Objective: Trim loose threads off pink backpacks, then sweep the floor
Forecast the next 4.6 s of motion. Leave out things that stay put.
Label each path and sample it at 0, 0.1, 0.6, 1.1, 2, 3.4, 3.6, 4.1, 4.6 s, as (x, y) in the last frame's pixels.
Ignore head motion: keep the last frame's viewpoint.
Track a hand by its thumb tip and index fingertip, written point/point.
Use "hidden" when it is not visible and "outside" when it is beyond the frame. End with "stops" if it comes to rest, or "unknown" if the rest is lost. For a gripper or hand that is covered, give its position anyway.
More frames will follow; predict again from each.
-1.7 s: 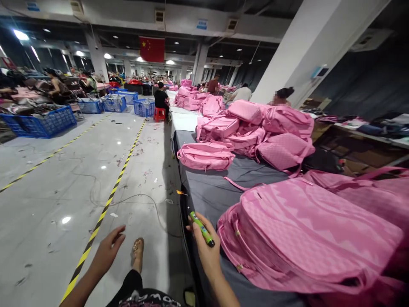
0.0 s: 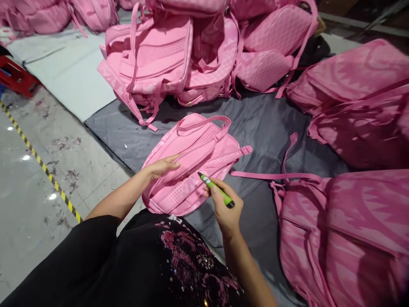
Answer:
small pink backpack: (190, 164) (188, 162) (189, 154) (196, 147) (201, 142) stops
green marker pen: (217, 189) (208, 177) (201, 168) (207, 160) (217, 153) (214, 160) (201, 165) (211, 162) (212, 163)
left hand: (181, 165)/(185, 156) (183, 166)/(189, 156) (185, 162)/(194, 153) (190, 155)/(201, 147) (191, 155)/(205, 146) (190, 160)/(204, 148) stops
right hand: (212, 185)/(209, 179) (202, 172)/(203, 165) (195, 166)/(195, 160) (201, 159)/(201, 150) (202, 154)/(201, 147) (204, 160)/(202, 152) (203, 161)/(201, 152) (205, 160)/(204, 152) (201, 163)/(200, 155)

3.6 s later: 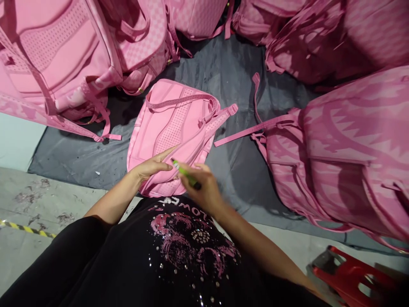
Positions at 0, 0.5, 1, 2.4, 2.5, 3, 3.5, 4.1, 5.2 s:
green marker pen: (187, 174) (195, 167) (196, 166) (228, 159) (224, 162) (190, 151) (189, 157) (193, 157) (190, 168)
left hand: (173, 170)/(181, 146) (173, 169)/(180, 146) (172, 169)/(180, 146) (169, 162)/(175, 139) (167, 157)/(171, 135) (168, 157)/(170, 134) (171, 160)/(175, 137) (173, 162)/(177, 139) (173, 163)/(178, 141)
right hand: (187, 169)/(180, 160) (188, 167)/(183, 158) (185, 171)/(180, 162) (222, 157)/(224, 145) (218, 162)/(220, 150) (181, 153)/(180, 143) (182, 156)/(179, 148) (185, 158)/(182, 149) (190, 159)/(187, 151)

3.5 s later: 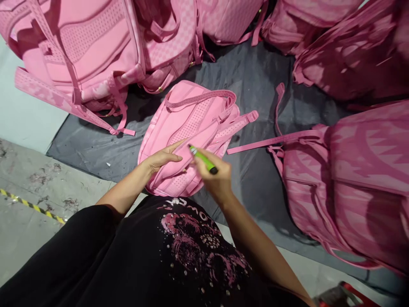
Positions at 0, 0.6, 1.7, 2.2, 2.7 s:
small pink backpack: (189, 138) (190, 138) (189, 138) (187, 143) (183, 149)
green marker pen: (203, 159) (208, 160) (203, 171) (250, 183) (237, 204)
left hand: (184, 160)/(190, 138) (185, 162)/(192, 140) (185, 164)/(193, 143) (172, 145)/(174, 126) (174, 152)/(178, 129)
right hand: (197, 158)/(194, 149) (199, 160)/(197, 151) (204, 162)/(202, 153) (243, 182)/(248, 175) (232, 202)/(235, 195)

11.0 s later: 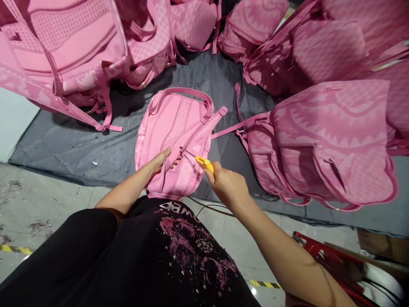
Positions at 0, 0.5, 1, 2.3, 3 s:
yellow air blow gun: (205, 165) (212, 158) (205, 164) (208, 162) (232, 204)
left hand: (171, 147)/(180, 154) (170, 147)/(180, 154) (170, 146)/(180, 153) (170, 147)/(181, 155) (171, 149)/(187, 159)
right hand: (204, 169)/(213, 171) (208, 166)/(217, 168) (202, 170)/(211, 172) (204, 167)/(213, 169) (229, 212)/(221, 206)

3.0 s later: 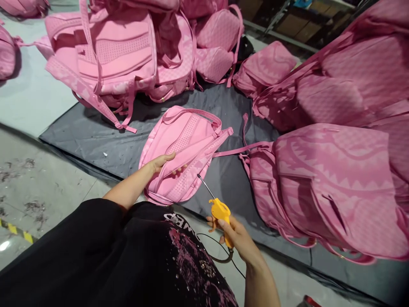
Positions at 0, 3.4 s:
yellow air blow gun: (220, 213) (193, 198)
left hand: (175, 152)/(187, 164) (183, 171)/(184, 168)
right hand: (216, 218)/(211, 215) (193, 204)/(197, 199)

